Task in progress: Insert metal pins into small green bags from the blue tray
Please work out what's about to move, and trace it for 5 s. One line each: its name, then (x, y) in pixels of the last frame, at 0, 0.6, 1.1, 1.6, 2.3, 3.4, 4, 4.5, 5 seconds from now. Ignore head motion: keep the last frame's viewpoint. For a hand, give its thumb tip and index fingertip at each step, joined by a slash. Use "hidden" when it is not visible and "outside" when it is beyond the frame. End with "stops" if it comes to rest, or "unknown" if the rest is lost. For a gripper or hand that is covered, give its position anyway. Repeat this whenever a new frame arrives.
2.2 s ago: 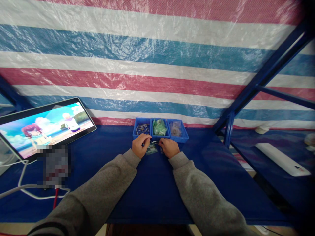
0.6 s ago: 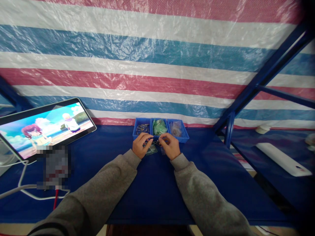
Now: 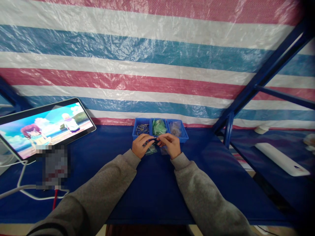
left hand: (153, 142)/(154, 139) (150, 139)/(149, 144) (153, 142)/(153, 140) (151, 141)/(151, 143) (150, 140)/(151, 142) (152, 142)/(150, 146) (152, 141)/(151, 142) (152, 142)/(153, 139) (151, 141)/(150, 142)
right hand: (160, 137)/(160, 139) (155, 142)/(154, 140) (158, 138)/(157, 141) (157, 140)/(157, 145) (157, 140)/(156, 141) (156, 140)/(156, 145) (156, 141)/(156, 141) stops

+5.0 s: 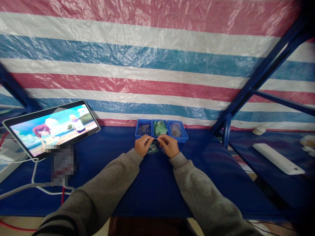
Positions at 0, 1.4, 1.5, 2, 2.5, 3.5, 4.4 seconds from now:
bent metal pin: (155, 138) (156, 137) (156, 137) (155, 139) (154, 138) (155, 138) (148, 127)
left hand: (153, 140)/(153, 142) (151, 140)/(156, 138) (151, 140)/(155, 138) (153, 140)/(154, 137) (152, 139)/(153, 139) (153, 140)/(153, 139) (147, 131)/(148, 127)

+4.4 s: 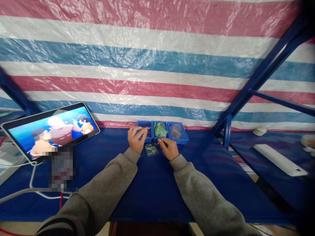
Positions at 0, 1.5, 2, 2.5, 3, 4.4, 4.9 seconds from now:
small green plastic bag: (152, 150) (156, 141) (156, 141) (157, 141) (156, 139) stops
left hand: (147, 132)/(148, 129) (153, 141)/(155, 139) (152, 141)/(152, 136) (153, 142)/(156, 139) (151, 141)/(153, 135) (153, 142)/(156, 137) (152, 142)/(153, 140)
right hand: (159, 140)/(158, 146) (159, 141)/(156, 140) (159, 141)/(159, 139) (162, 138)/(162, 135) (161, 139)/(161, 139) (161, 139)/(162, 145) (159, 141)/(158, 139)

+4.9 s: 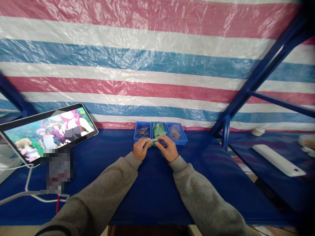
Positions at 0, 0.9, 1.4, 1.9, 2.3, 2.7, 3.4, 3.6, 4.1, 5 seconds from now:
small green plastic bag: (154, 142) (153, 140) (153, 141) (154, 142) (153, 142) (155, 141) (156, 141) (155, 140) (154, 143) (159, 131)
right hand: (157, 143)/(157, 140) (158, 142)/(157, 139) (159, 141)/(158, 142) (159, 142)/(158, 137) (159, 142)/(159, 137) (161, 142)/(158, 138) (162, 139)/(160, 138) (162, 141)/(159, 137) (159, 143)/(156, 138) (166, 137)/(161, 135)

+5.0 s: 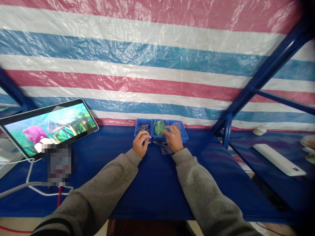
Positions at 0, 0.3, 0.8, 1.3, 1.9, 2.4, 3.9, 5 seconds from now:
small clear plastic bag: (166, 149) (166, 149) (165, 150) (163, 147) (161, 141) (156, 138) (155, 139) (155, 141)
right hand: (166, 134)/(162, 133) (166, 135)/(163, 128) (166, 152)/(172, 146) (167, 142)/(168, 144) (162, 136)/(158, 136) (159, 138)/(156, 136) (158, 140)/(158, 141) (156, 141)/(158, 144)

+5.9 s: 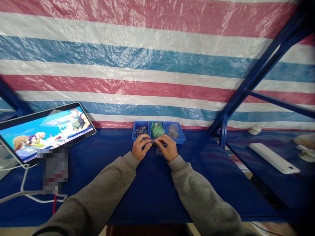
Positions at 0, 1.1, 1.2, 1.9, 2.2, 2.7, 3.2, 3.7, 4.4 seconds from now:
small clear plastic bag: (153, 141) (153, 142) (153, 142) (172, 132) stops
small clear plastic bag: (159, 151) (159, 151) (159, 151) (159, 151) (160, 151) (160, 151) (156, 143) (153, 142) (153, 142)
left hand: (151, 144)/(153, 142) (151, 143)/(152, 142) (151, 143)/(152, 143) (145, 140)/(147, 139) (145, 142)/(148, 143) (146, 142)/(149, 143) (153, 145)/(154, 142) stops
right hand: (157, 141)/(155, 142) (156, 143)/(154, 141) (155, 143)/(155, 143) (168, 134)/(167, 134) (159, 151)/(161, 146) (159, 151)/(162, 149) (157, 141)/(159, 142) (155, 142)/(155, 144) (155, 143)/(155, 145)

